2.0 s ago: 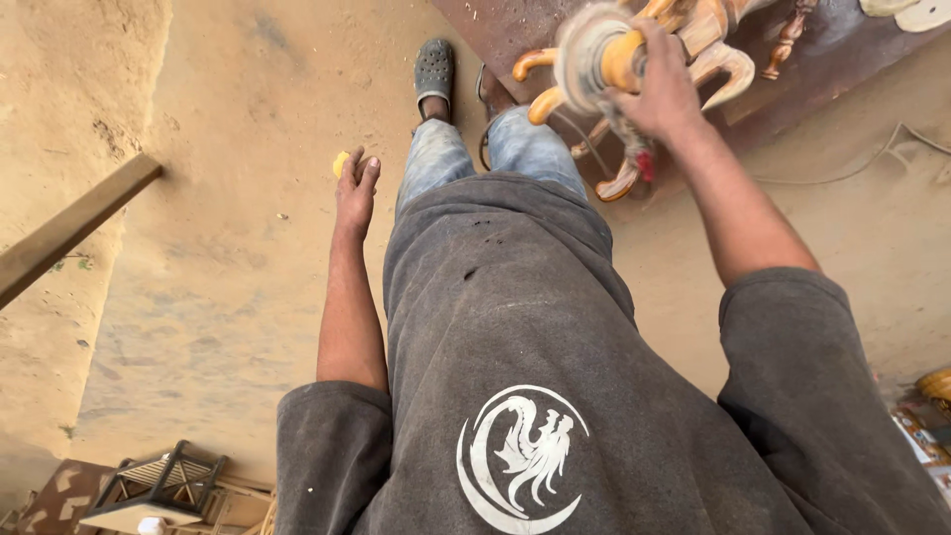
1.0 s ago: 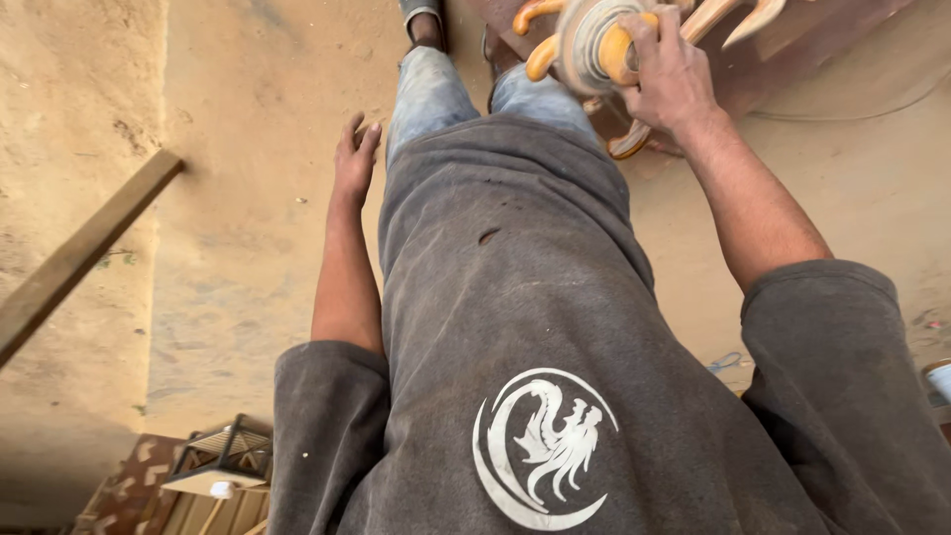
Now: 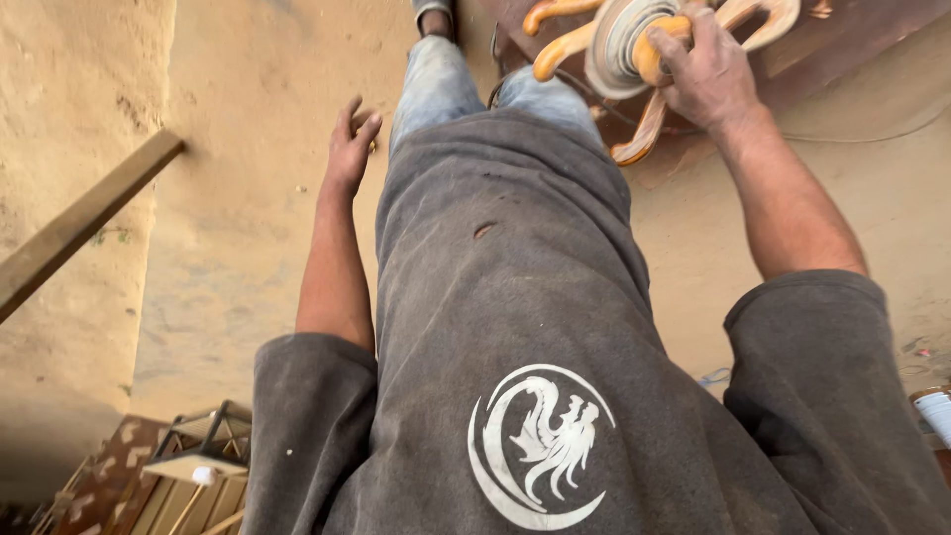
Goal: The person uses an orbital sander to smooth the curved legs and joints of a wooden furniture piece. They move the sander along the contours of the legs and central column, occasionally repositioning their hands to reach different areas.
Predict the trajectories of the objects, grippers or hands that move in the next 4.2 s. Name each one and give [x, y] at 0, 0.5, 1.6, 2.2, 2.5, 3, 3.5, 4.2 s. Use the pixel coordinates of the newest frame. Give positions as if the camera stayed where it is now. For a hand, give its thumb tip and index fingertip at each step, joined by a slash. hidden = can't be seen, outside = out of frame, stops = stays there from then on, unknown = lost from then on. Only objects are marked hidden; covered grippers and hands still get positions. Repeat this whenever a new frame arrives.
orange and grey orbital sander: [646, 49] [627, 35] outside [626, 9] [616, 57] [685, 87] [727, 20] [679, 30]
left hand: [377, 117]/[357, 97] [384, 113]/[350, 81] [420, 187]/[407, 180] [396, 120]/[384, 108] [355, 59]/[342, 39] [370, 25]/[358, 0] [357, 79]/[344, 59] outside
right hand: [662, 71]/[657, 33] [638, 67]/outside [628, 16]/outside [625, 47]/outside [597, 93]/[635, 39] [673, 93]/[742, 75] [714, 37]/outside [672, 51]/outside

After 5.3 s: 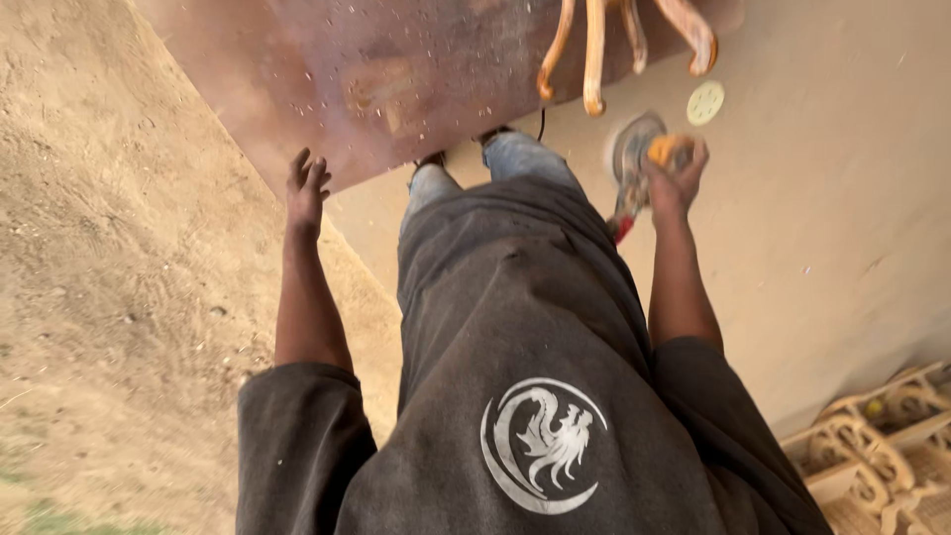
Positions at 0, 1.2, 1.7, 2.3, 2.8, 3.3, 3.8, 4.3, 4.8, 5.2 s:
orange and grey orbital sander: [651, 155] [590, 111] [613, 142] [614, 138] [647, 205] [641, 189] [613, 156] [548, 159] [589, 192] [580, 170]
left hand: [320, 157]/[306, 146] [373, 187]/[352, 170] [351, 198]/[332, 190] [315, 162]/[303, 152] [325, 181]/[315, 173] [326, 156]/[314, 140] [338, 225]/[318, 215] [337, 202]/[322, 170] [279, 223]/[256, 203] [309, 197]/[283, 169]
right hand: [644, 159]/[699, 137] [595, 132]/[627, 77] [595, 161]/[641, 127] [593, 159]/[634, 130] [637, 200]/[689, 214] [624, 215]/[685, 195] [594, 170]/[643, 154] [530, 168]/[577, 166] [602, 197]/[621, 190] [599, 163]/[601, 154]

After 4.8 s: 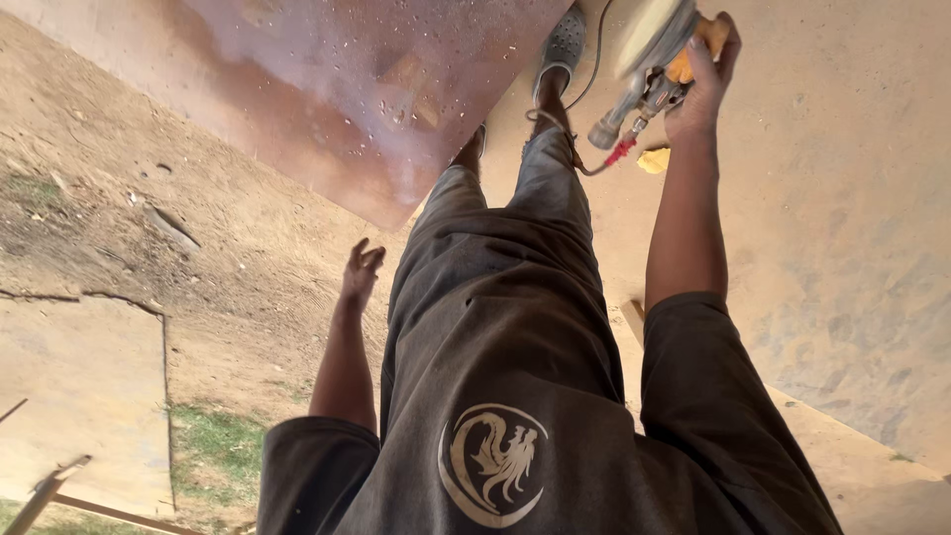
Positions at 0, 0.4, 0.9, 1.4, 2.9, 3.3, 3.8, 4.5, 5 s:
orange and grey orbital sander: [672, 52] [649, 31] outside outside [613, 32] [649, 37] [660, 0] [692, 13] [646, 65]
left hand: [382, 246]/[365, 236] [384, 217]/[361, 201] [449, 231]/[423, 225] [486, 234]/[466, 232] [582, 236]/[541, 238] [619, 203]/[550, 198] [603, 187]/[539, 186] [583, 187]/[524, 178] [561, 203]/[508, 186]
right hand: [691, 49]/[721, 22] [669, 6]/outside outside outside [643, 34]/[601, 48] [655, 49]/[610, 43] outside [693, 17]/outside [632, 104]/[682, 32]

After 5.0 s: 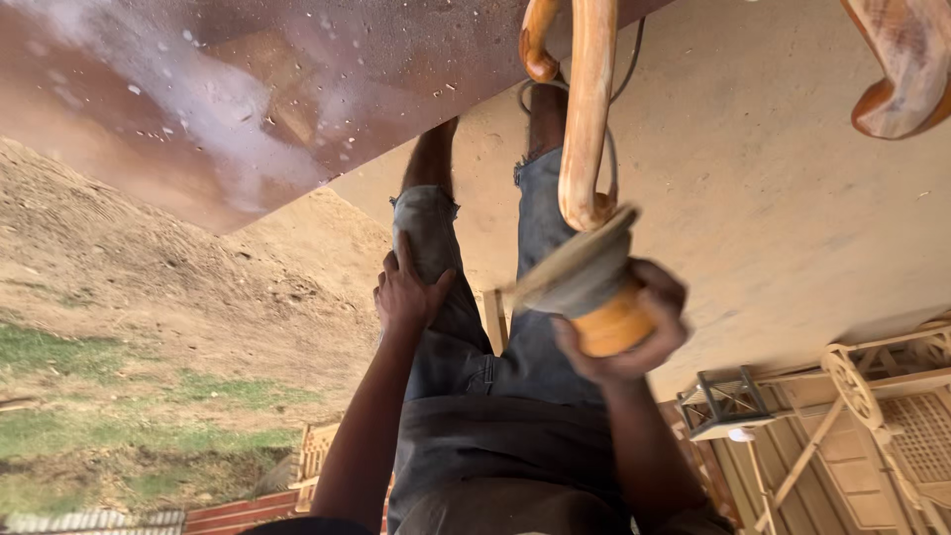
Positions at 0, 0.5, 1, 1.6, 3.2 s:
orange and grey orbital sander: [594, 290] [621, 202] [622, 239] [586, 293] [565, 196]
wooden stand with curved legs: [591, 89] [591, 89] [591, 89] [591, 89] outside
left hand: [451, 274]/[395, 228] [474, 272]/[420, 234] [475, 275]/[426, 237] [557, 367]/[530, 306] [556, 216]/[553, 139]
right hand: [561, 314]/[649, 299] [628, 189]/[635, 122] [559, 225]/[570, 175] [647, 321]/[712, 284] unknown

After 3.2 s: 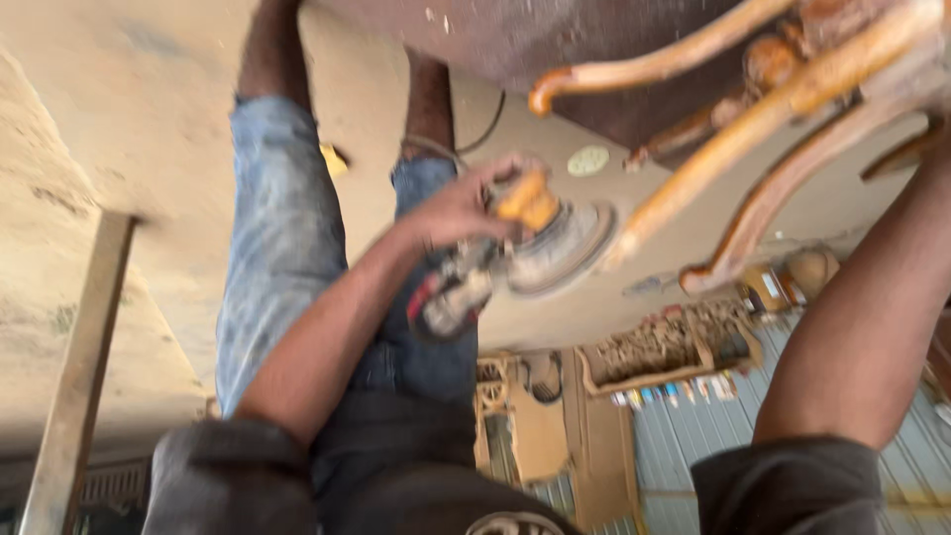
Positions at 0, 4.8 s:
orange and grey orbital sander: [538, 230] [725, 79]
wooden stand with curved legs: [817, 74] [896, 12]
left hand: [529, 243]/[547, 181] [746, 72]/[740, 5]
right hand: [928, 82]/outside outside

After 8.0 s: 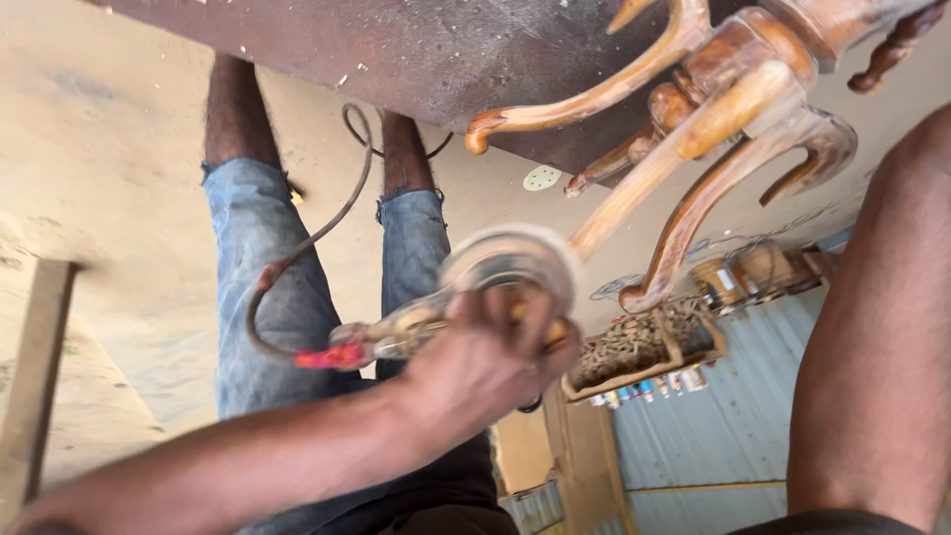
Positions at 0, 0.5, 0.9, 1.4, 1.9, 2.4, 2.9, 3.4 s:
orange and grey orbital sander: [508, 294] [355, 187] [328, 123] [430, 335] [654, 323] [660, 273] [690, 218] [706, 230]
wooden stand with curved legs: hidden hidden hidden [673, 80] outside outside outside [614, 2]
left hand: [506, 334]/[548, 308] [371, 244]/[383, 169] [340, 197]/[337, 101] [410, 378]/[424, 302] [608, 361]/[686, 318] [620, 318]/[688, 266] [648, 251]/[727, 199] [671, 252]/[744, 211]

